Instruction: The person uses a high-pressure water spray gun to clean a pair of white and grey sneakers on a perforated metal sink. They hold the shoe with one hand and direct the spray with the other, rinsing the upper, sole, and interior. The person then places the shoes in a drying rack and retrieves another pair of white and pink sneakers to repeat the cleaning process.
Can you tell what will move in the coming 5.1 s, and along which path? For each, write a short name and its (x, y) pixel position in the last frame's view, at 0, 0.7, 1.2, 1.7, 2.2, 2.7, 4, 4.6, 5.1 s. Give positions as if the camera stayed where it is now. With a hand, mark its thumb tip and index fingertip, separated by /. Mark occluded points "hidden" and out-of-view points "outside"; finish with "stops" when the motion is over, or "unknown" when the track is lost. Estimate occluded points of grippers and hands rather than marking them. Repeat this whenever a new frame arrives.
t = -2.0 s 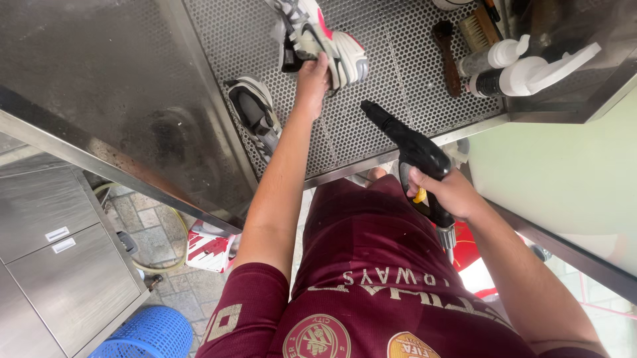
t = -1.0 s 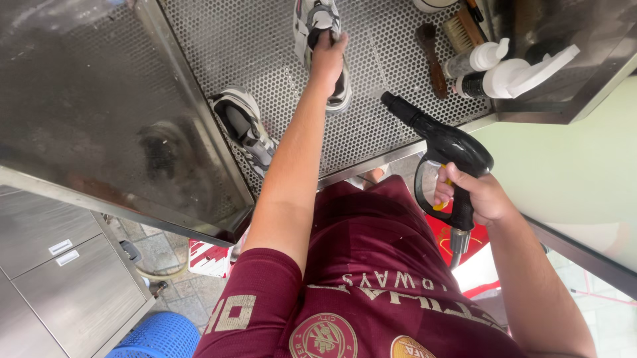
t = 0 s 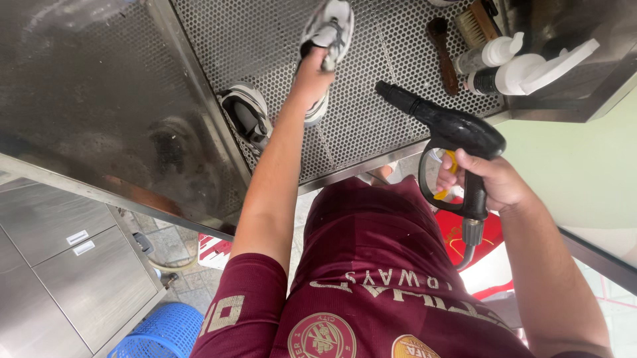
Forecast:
white and grey sneaker: (323, 58) (310, 47) (318, 48) (314, 49) (313, 52) (311, 51) (306, 57) (313, 58) (316, 57)
black high-pressure spray gun: (456, 129) (442, 131) (452, 131) (449, 131) (451, 126) (451, 120) (446, 120) (449, 112) (451, 111)
left hand: (333, 73)/(332, 40) (325, 42)/(322, 42) (324, 35)/(325, 31) (320, 36)/(326, 36) (322, 40)/(323, 38) (318, 40)/(319, 42) (316, 40)/(313, 43) (321, 38)/(323, 38) (321, 37)/(323, 37)
right hand: (460, 151)/(448, 164) (448, 148)/(436, 165) (456, 148)/(445, 166) (451, 146)/(443, 163) (453, 143)/(445, 159) (453, 136)/(445, 154) (447, 140)/(435, 155) (444, 133)/(444, 145) (444, 130)/(444, 143)

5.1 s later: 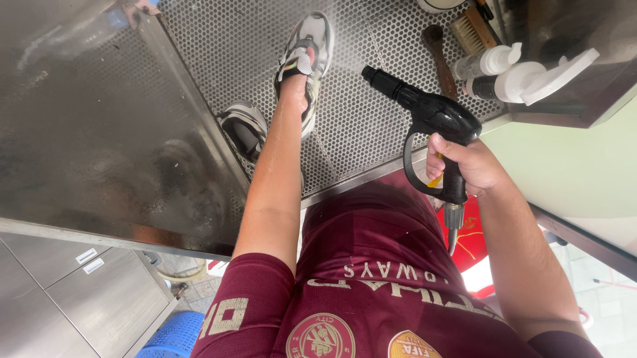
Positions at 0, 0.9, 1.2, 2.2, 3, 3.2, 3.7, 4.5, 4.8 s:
white and grey sneaker: (305, 71) (308, 70) (308, 71) (307, 69) (317, 58) (326, 65) (336, 66) (337, 70) (335, 74)
black high-pressure spray gun: (439, 116) (440, 114) (444, 111) (488, 124) (464, 152) (466, 153) (474, 144) (466, 138) (463, 135)
left hand: (308, 52)/(311, 51) (311, 52)/(315, 52) (311, 52)/(314, 51) (315, 53)/(316, 49) (335, 45)/(339, 44) (355, 53)/(346, 50) (354, 45)/(358, 46) (358, 49)/(356, 53) (358, 52)/(362, 55)
right hand: (434, 136)/(436, 148) (435, 132)/(435, 145) (440, 131)/(440, 141) (487, 156)/(468, 157) (449, 176)/(449, 180) (451, 177)/(450, 178) (459, 166)/(461, 169) (448, 159)/(457, 170) (446, 157)/(454, 167)

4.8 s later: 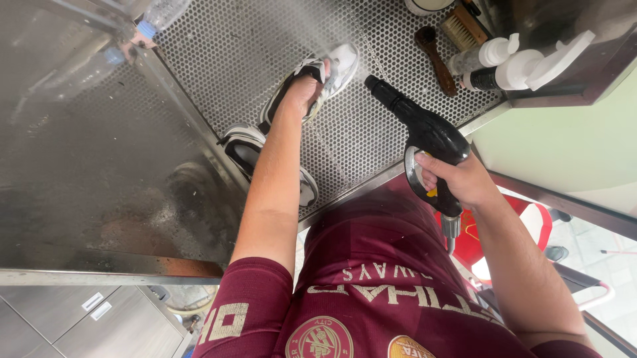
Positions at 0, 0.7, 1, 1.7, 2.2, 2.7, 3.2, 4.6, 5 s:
white and grey sneaker: (310, 85) (311, 85) (312, 85) (323, 70) (301, 72) (273, 101) (293, 85) (279, 89) (282, 91)
black high-pressure spray gun: (431, 133) (430, 129) (427, 123) (442, 134) (433, 163) (409, 174) stops
left hand: (329, 62)/(334, 64) (332, 64)/(331, 72) (331, 66)/(332, 71) (348, 87)/(347, 75) (308, 75)/(294, 74) (263, 126)/(260, 103) (281, 103)/(298, 82) (259, 50)/(247, 47) (280, 76)/(255, 66)
right hand: (417, 156)/(426, 166) (415, 153)/(425, 162) (414, 148)/(422, 154) (430, 163)/(432, 163) (427, 194)/(431, 190) (404, 203)/(410, 199) (400, 205)/(407, 203) (403, 206)/(410, 204) (401, 201)/(409, 198)

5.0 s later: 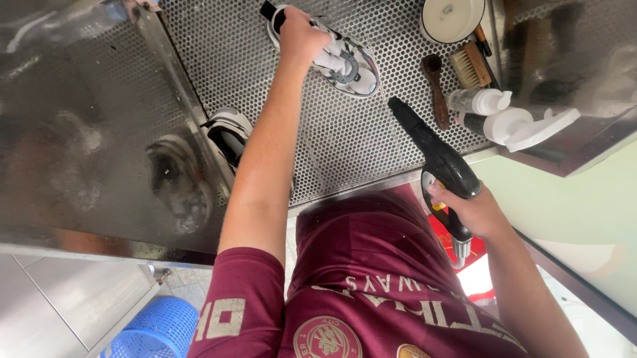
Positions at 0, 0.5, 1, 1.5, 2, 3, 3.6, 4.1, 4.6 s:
white and grey sneaker: (324, 52) (330, 56) (320, 37) (331, 38) (329, 38) (327, 39) (328, 40) (349, 71) (356, 72)
black high-pressure spray gun: (444, 164) (448, 161) (446, 151) (449, 145) (436, 139) (421, 138) (425, 135) (459, 148) (468, 144)
left hand: (328, 36)/(303, 18) (352, 49)/(343, 58) (316, 29)/(336, 30) (328, 30)/(347, 32) (331, 53)/(334, 58) (328, 51)/(331, 57) (329, 52)/(334, 58) (352, 81)/(343, 53) (356, 81)/(359, 53)
right hand: (432, 189)/(437, 188) (435, 187)/(438, 188) (432, 180)/(438, 184) (432, 173)/(440, 188) (421, 168)/(429, 178) (408, 167)/(420, 179) (410, 165)/(415, 171) (442, 171)/(443, 174) (450, 167)/(452, 168)

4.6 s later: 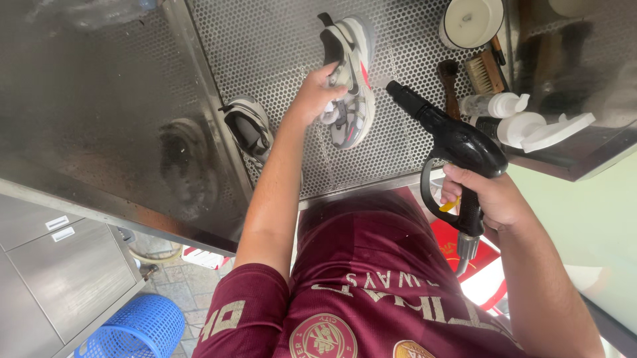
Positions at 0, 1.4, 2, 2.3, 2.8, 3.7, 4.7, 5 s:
white and grey sneaker: (347, 82) (327, 59) (336, 52) (336, 52) (331, 55) (329, 60) (329, 57) (328, 55)
black high-pressure spray gun: (462, 144) (440, 160) (441, 167) (443, 168) (445, 167) (448, 161) stops
left hand: (348, 90)/(349, 63) (346, 57)/(327, 33) (358, 82)/(339, 37) (356, 104)/(348, 75) (362, 81)/(346, 54) (327, 55)/(332, 58) (314, 52)/(337, 61) (301, 52)/(329, 53)
right hand: (446, 168)/(449, 169) (430, 189)/(433, 188) (431, 194)/(437, 193) (432, 197)/(437, 197) (436, 197)/(441, 197) (439, 190)/(445, 191) stops

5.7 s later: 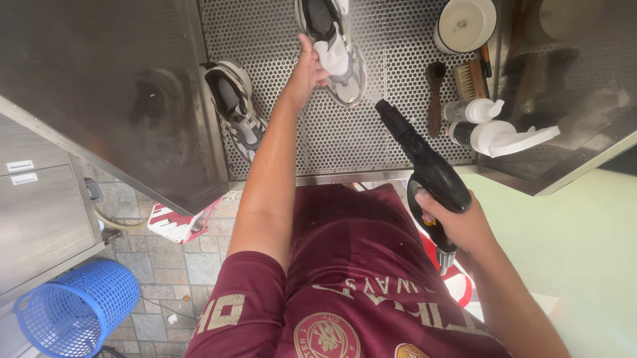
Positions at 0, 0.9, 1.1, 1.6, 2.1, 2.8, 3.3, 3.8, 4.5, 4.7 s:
white and grey sneaker: (331, 48) (335, 49) (338, 70) (373, 59) (366, 85) (365, 87) (363, 92) (356, 97) stops
black high-pressure spray gun: (434, 174) (450, 183) (449, 188) (441, 182) (420, 137) (417, 129) (425, 121) (424, 116) (425, 109) (427, 108)
left hand: (300, 38)/(332, 47) (341, 72)/(343, 51) (344, 75)/(346, 71) (368, 60)/(359, 37) (359, 118)/(369, 95) (372, 101)/(385, 81) (374, 128)/(381, 84) (374, 127)/(370, 84) (372, 126)/(367, 80) (372, 126)/(366, 80)
right hand: (418, 198)/(422, 198) (433, 209)/(438, 207) (432, 212)/(436, 215) (426, 210)/(431, 208) (411, 165)/(415, 174) (411, 155)/(415, 157) (420, 147)/(428, 150) (422, 141)/(433, 143) (427, 132)/(441, 136) (428, 131)/(442, 135)

